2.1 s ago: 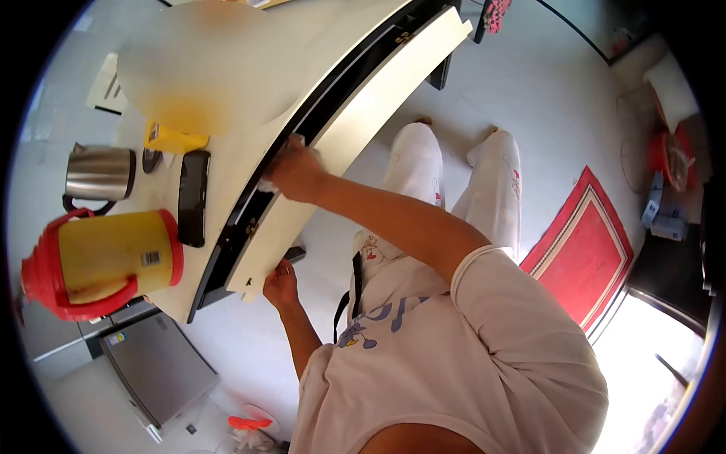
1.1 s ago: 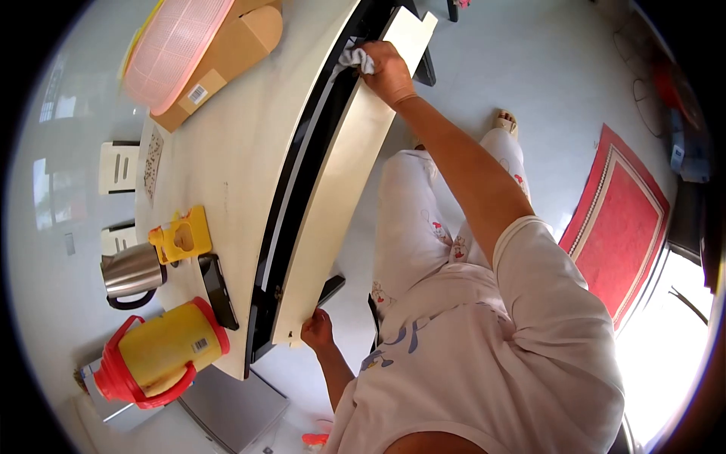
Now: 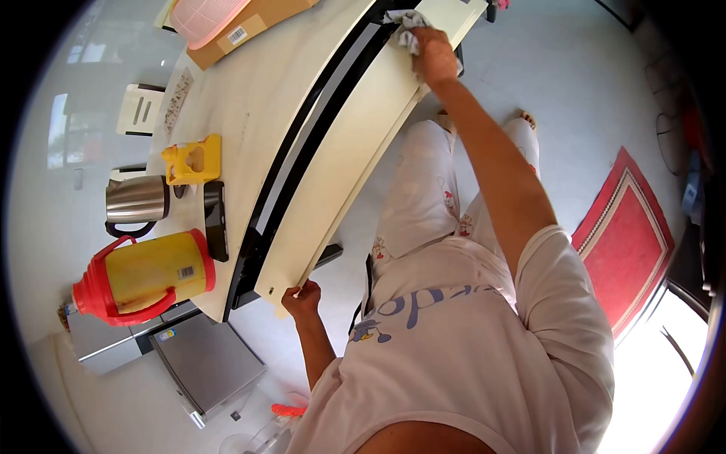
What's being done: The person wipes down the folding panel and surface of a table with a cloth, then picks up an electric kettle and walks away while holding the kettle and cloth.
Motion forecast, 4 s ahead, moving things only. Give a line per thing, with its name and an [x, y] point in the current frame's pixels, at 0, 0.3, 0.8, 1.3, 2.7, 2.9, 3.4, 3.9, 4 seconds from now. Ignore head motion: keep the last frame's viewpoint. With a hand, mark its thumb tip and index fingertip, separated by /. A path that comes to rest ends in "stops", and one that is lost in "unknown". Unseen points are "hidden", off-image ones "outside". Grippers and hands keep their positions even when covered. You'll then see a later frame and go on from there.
grey-white cloth: [410, 30] [322, 172] [479, 28] [437, 69] [382, 145] [355, 197] [435, 82] [335, 233] [328, 242]
cream folding table panel: [346, 138] [360, 130] [365, 126] [357, 123] [356, 133] [354, 133] [352, 154] [343, 166] [340, 166]
left hand: [296, 289]/[294, 278] [291, 288]/[292, 277] [286, 287]/[286, 279] [279, 285]/[282, 280] stops
right hand: [420, 49]/[407, 30] [336, 205]/[326, 202] [488, 17]/[494, 18] [439, 54]/[447, 49] [388, 128]/[399, 116] [354, 183]/[367, 160] [432, 58]/[438, 54] [333, 212]/[336, 202] [322, 227]/[323, 217]

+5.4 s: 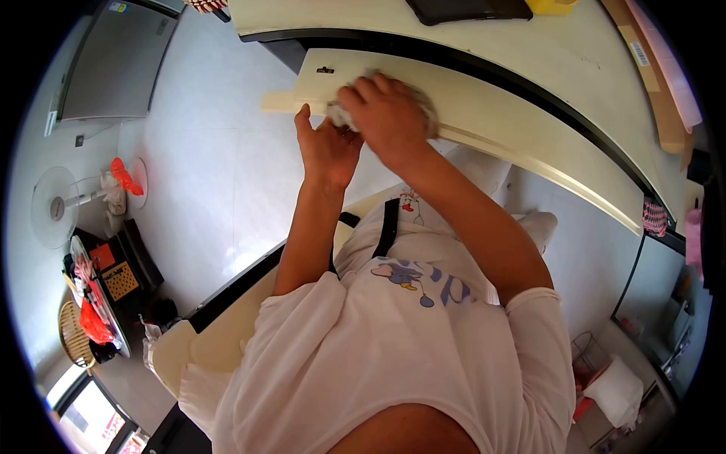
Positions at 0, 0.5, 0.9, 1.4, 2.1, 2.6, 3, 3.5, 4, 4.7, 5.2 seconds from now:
grey-white cloth: [380, 104] [454, 116] [576, 173] [420, 116] [415, 109] [587, 184] [505, 141] [567, 175] [560, 188] [485, 157] [541, 172]
cream folding table panel: [476, 111] [509, 125] [497, 120] [461, 105] [492, 115] [495, 121] [493, 120] [505, 123] [497, 122] stops
left hand: [302, 107]/[348, 104] [300, 100]/[352, 105] [306, 103]/[354, 108] [292, 124]/[350, 114] [295, 119]/[348, 114] [303, 114]/[350, 112] [309, 112]/[351, 112] [310, 110]/[350, 111] [321, 96]/[347, 106] [323, 97]/[347, 108] [327, 90]/[347, 103]
right hand: [355, 109]/[348, 97] [451, 116]/[446, 101] [569, 181]/[587, 157] [433, 118]/[412, 97] [412, 111]/[407, 99] [581, 190]/[597, 171] [504, 142]/[508, 125] [560, 176]/[583, 167] [561, 196]/[567, 178] [485, 157]/[488, 141] [545, 177]/[545, 167]

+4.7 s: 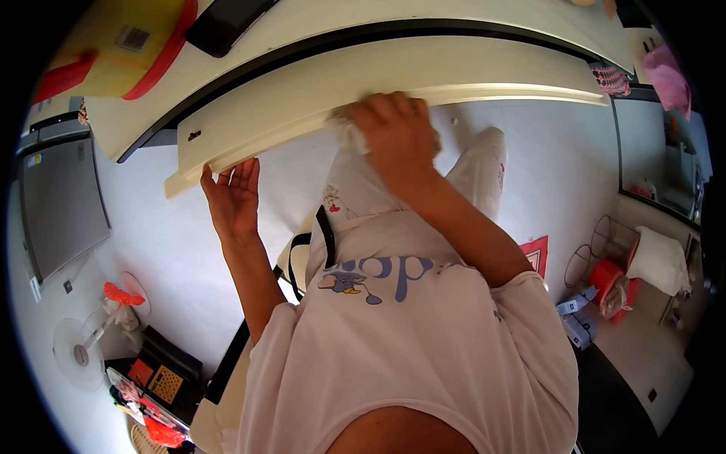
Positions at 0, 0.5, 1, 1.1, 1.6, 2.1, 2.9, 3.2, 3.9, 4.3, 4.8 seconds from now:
grey-white cloth: [365, 127] [442, 103] [329, 127] [349, 122] [420, 112] [270, 153] [331, 133] [226, 156] [454, 97] [564, 104] [568, 109]
cream folding table panel: [374, 79] [373, 81] [377, 77] [378, 75] [362, 81] [348, 85] [325, 86] [321, 106] [382, 75] [411, 65] [415, 65]
left hand: [204, 164]/[233, 156] [203, 156]/[232, 151] [209, 150]/[234, 151] [210, 150]/[233, 151] [201, 156]/[236, 153] [202, 164]/[222, 148] [183, 184]/[233, 155] [180, 198]/[200, 159] [180, 182]/[230, 154] [191, 166]/[228, 154] [201, 160]/[230, 155]
right hand: [366, 127]/[357, 111] [449, 106]/[443, 95] [286, 140]/[286, 138] [328, 126]/[326, 122] [436, 120]/[421, 103] [234, 175]/[235, 174] [345, 137]/[330, 126] [198, 185]/[200, 184] [456, 105]/[441, 92] [568, 107]/[565, 93] [568, 111]/[566, 102]

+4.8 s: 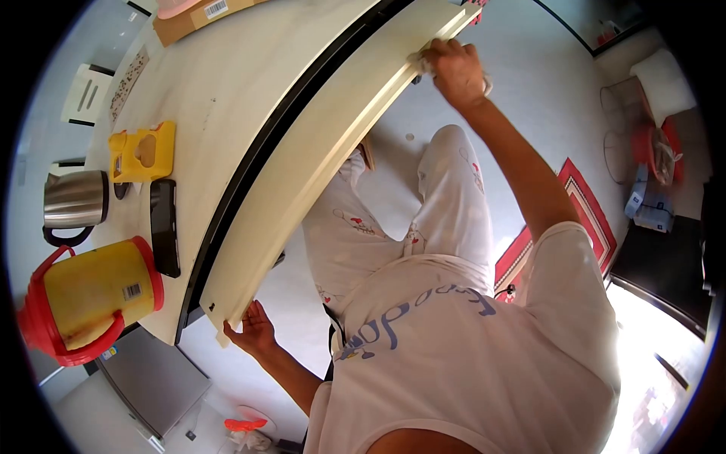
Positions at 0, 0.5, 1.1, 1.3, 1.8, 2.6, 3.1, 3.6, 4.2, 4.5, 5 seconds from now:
grey-white cloth: [437, 62] [390, 109] [415, 26] [367, 81] [366, 99] [465, 15] [468, 22] [465, 14] [407, 60] [316, 165] [291, 197]
cream folding table panel: [312, 148] [310, 148] [316, 136] [307, 148] [310, 137] [322, 139] [308, 132] [302, 126] [304, 140] [288, 178] [263, 215]
left hand: [222, 319]/[240, 304] [224, 317]/[241, 304] [229, 310]/[246, 298] [229, 311]/[245, 299] [227, 311]/[242, 300] [220, 324]/[240, 298] [210, 328]/[227, 305] [208, 318]/[226, 307] [214, 314]/[230, 305] [213, 314]/[233, 302] [209, 331]/[230, 306]
right hand: [438, 65]/[430, 58] [407, 111]/[386, 99] [415, 28]/[432, 16] [346, 106]/[350, 76] [359, 114]/[352, 87] [461, 7]/[471, 8] [471, 12]/[482, 19] [463, 11]/[484, 16] [394, 80]/[415, 53] [334, 182]/[319, 152] [313, 191]/[281, 188]

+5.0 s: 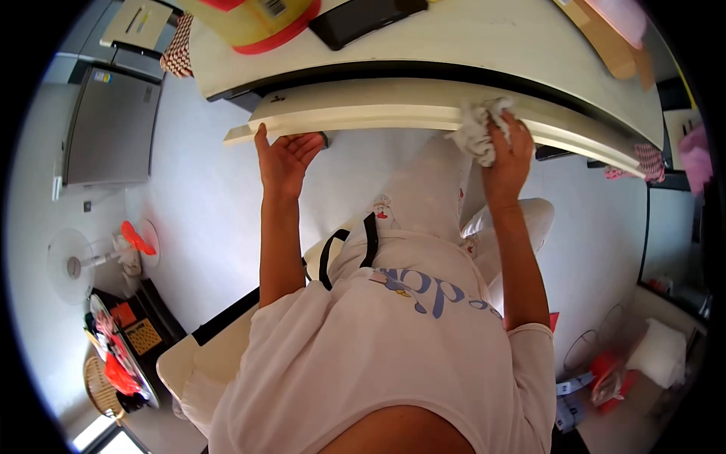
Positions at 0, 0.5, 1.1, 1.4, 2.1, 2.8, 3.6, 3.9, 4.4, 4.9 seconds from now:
grey-white cloth: [479, 128] [319, 108] [296, 109] [272, 112] [409, 98] [588, 130] [609, 174] [607, 174] [610, 150] [559, 113]
cream folding table panel: [437, 109] [438, 93] [423, 88] [427, 87] [450, 93] [455, 84] [503, 91] [498, 87] [493, 85] [503, 85]
left hand: [261, 125]/[304, 128] [241, 121]/[299, 115] [214, 128]/[224, 117] [215, 122]/[223, 108] [213, 123]/[221, 113] [207, 114]/[217, 106] [205, 105]/[217, 102] [203, 105]/[216, 101] [208, 100]/[218, 97] [209, 99]/[216, 95]
right hand: [491, 144]/[488, 117] [336, 115]/[318, 102] [310, 109]/[297, 101] [279, 118]/[277, 109] [415, 110]/[408, 98] [593, 134]/[605, 126] [617, 177]/[618, 183] [615, 175]/[613, 179] [622, 151]/[622, 155] [532, 103]/[572, 125]

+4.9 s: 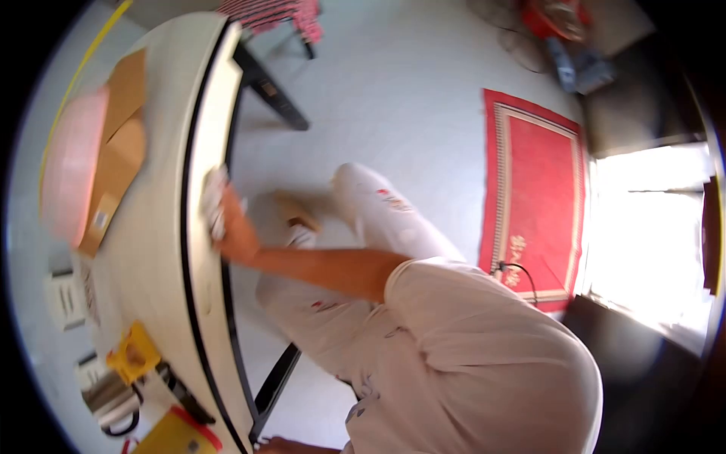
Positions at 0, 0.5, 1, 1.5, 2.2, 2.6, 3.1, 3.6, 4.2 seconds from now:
grey-white cloth: [216, 202] [213, 241] [225, 331] [237, 389] [230, 368] [229, 270] [270, 329] [270, 362] [253, 407]
cream folding table panel: [206, 261] [206, 261] [206, 261] [206, 261] [206, 261] [206, 261] [241, 305] [230, 320] [212, 319]
left hand: [249, 453]/[247, 445] [266, 368]/[268, 350] [257, 360]/[256, 344] [253, 407]/[248, 395] [233, 384]/[224, 378] [226, 293]/[218, 285] [253, 357]/[248, 347] [258, 390]/[250, 388] [241, 417]/[238, 416]
right hand: [216, 237]/[224, 183] [220, 283]/[221, 232] [225, 350]/[224, 314] [245, 416]/[245, 398] [227, 363]/[221, 348] [235, 262]/[237, 252] [256, 305]/[256, 304] [229, 307]/[223, 283] [194, 293]/[211, 293]

